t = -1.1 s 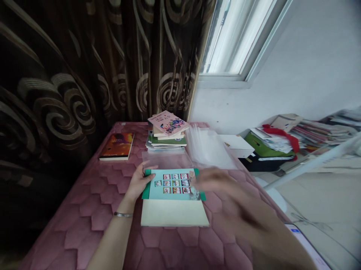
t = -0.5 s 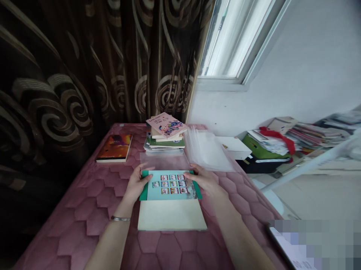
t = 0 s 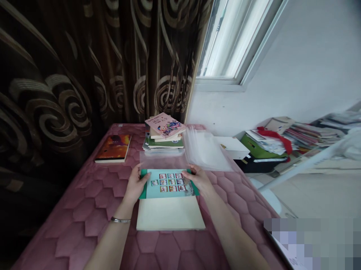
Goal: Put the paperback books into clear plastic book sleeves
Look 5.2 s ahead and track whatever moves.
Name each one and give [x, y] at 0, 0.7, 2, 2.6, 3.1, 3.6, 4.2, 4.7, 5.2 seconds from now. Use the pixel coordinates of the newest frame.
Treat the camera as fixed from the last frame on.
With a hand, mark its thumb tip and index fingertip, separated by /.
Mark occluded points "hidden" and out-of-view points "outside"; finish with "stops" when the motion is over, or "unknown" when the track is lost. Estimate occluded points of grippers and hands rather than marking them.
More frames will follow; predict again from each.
right hand: [182, 172]/[185, 166] [183, 171]/[184, 173] [186, 171]/[187, 173] [186, 170]/[187, 176] [185, 172]/[186, 176] stops

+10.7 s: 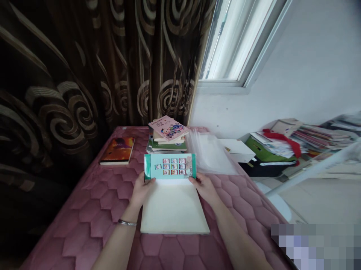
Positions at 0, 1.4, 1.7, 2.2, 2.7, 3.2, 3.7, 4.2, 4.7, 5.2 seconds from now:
green paperback book: [173, 192] [172, 192] [171, 193] [171, 193] [170, 195] [169, 210] stops
clear plastic book sleeve: [170, 162] [168, 164] [168, 166] [168, 166] [166, 172] [165, 183] stops
left hand: [156, 178]/[152, 172] [153, 175]/[146, 168] [152, 176]/[145, 170] [178, 244]/[178, 222] [174, 236]/[180, 220] [182, 239]/[180, 218] [171, 208]/[166, 191] [161, 184]/[159, 175] [159, 187]/[160, 175] [161, 184]/[159, 175]
right hand: [189, 178]/[188, 179] [187, 174]/[188, 165] [186, 174]/[182, 170] [186, 175]/[182, 170] [186, 178]/[180, 174] [187, 193]/[181, 187] [188, 194]/[183, 188] [188, 193]/[182, 187] [154, 183]/[157, 173] [174, 179]/[181, 170]

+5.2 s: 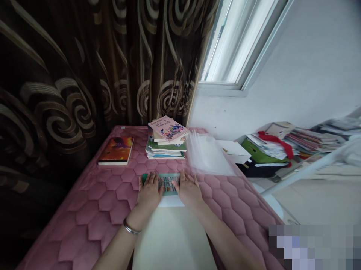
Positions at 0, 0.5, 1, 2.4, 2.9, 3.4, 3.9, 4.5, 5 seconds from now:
left hand: [161, 185]/[158, 175] [161, 185]/[158, 175] [159, 185]/[155, 174] [149, 204]/[145, 194] [149, 204]/[144, 194] [149, 204]/[144, 194] [148, 204]/[144, 193] [189, 206]/[186, 191] [201, 210]/[191, 194]
right hand: [173, 180]/[180, 171] [173, 180]/[179, 171] [164, 183]/[170, 173] [150, 183]/[160, 176] [141, 173]/[151, 171] [142, 181]/[150, 178] [179, 188]/[179, 192] [192, 195]/[186, 199] [186, 182]/[192, 186]

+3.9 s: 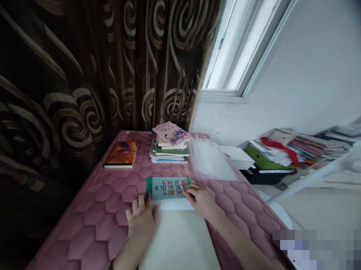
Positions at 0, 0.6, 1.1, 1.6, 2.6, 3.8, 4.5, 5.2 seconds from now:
green paperback book: [174, 213] [173, 215] [171, 214] [172, 214] [172, 214] [174, 215] [184, 205] [186, 205]
clear plastic book sleeve: [170, 187] [169, 187] [168, 187] [169, 187] [169, 187] [171, 188] [205, 203] [208, 204]
left hand: [153, 206]/[149, 195] [194, 209]/[190, 195] [205, 213]/[195, 198] [205, 214]/[194, 197] [204, 214]/[192, 197] [185, 262]/[187, 247] [139, 208]/[155, 204] [147, 199]/[152, 199]
right hand: [183, 191]/[183, 196] [196, 199]/[190, 202] [189, 186]/[196, 190] [189, 184]/[197, 188] [193, 193]/[199, 198] [167, 185]/[168, 179] [206, 194]/[208, 198] [210, 194]/[208, 195]

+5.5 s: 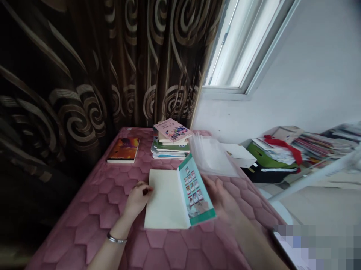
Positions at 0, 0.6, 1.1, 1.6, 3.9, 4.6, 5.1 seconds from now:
green paperback book: [179, 197] [164, 197] [164, 197] [164, 198] [155, 191] [172, 201] [173, 183]
clear plastic book sleeve: [196, 190] [164, 197] [164, 197] [164, 198] [155, 191] [172, 201] [173, 183]
left hand: [149, 192]/[153, 192] [145, 188]/[147, 189] [148, 198]/[147, 192] [148, 221]/[150, 196] [166, 203]/[173, 191] [150, 192]/[150, 188] [158, 177]/[155, 167]
right hand: [214, 178]/[192, 173] [160, 217]/[156, 197] [160, 218]/[156, 196] [152, 213]/[153, 190] [183, 178]/[163, 182] [183, 191]/[181, 188] [185, 174]/[183, 170]

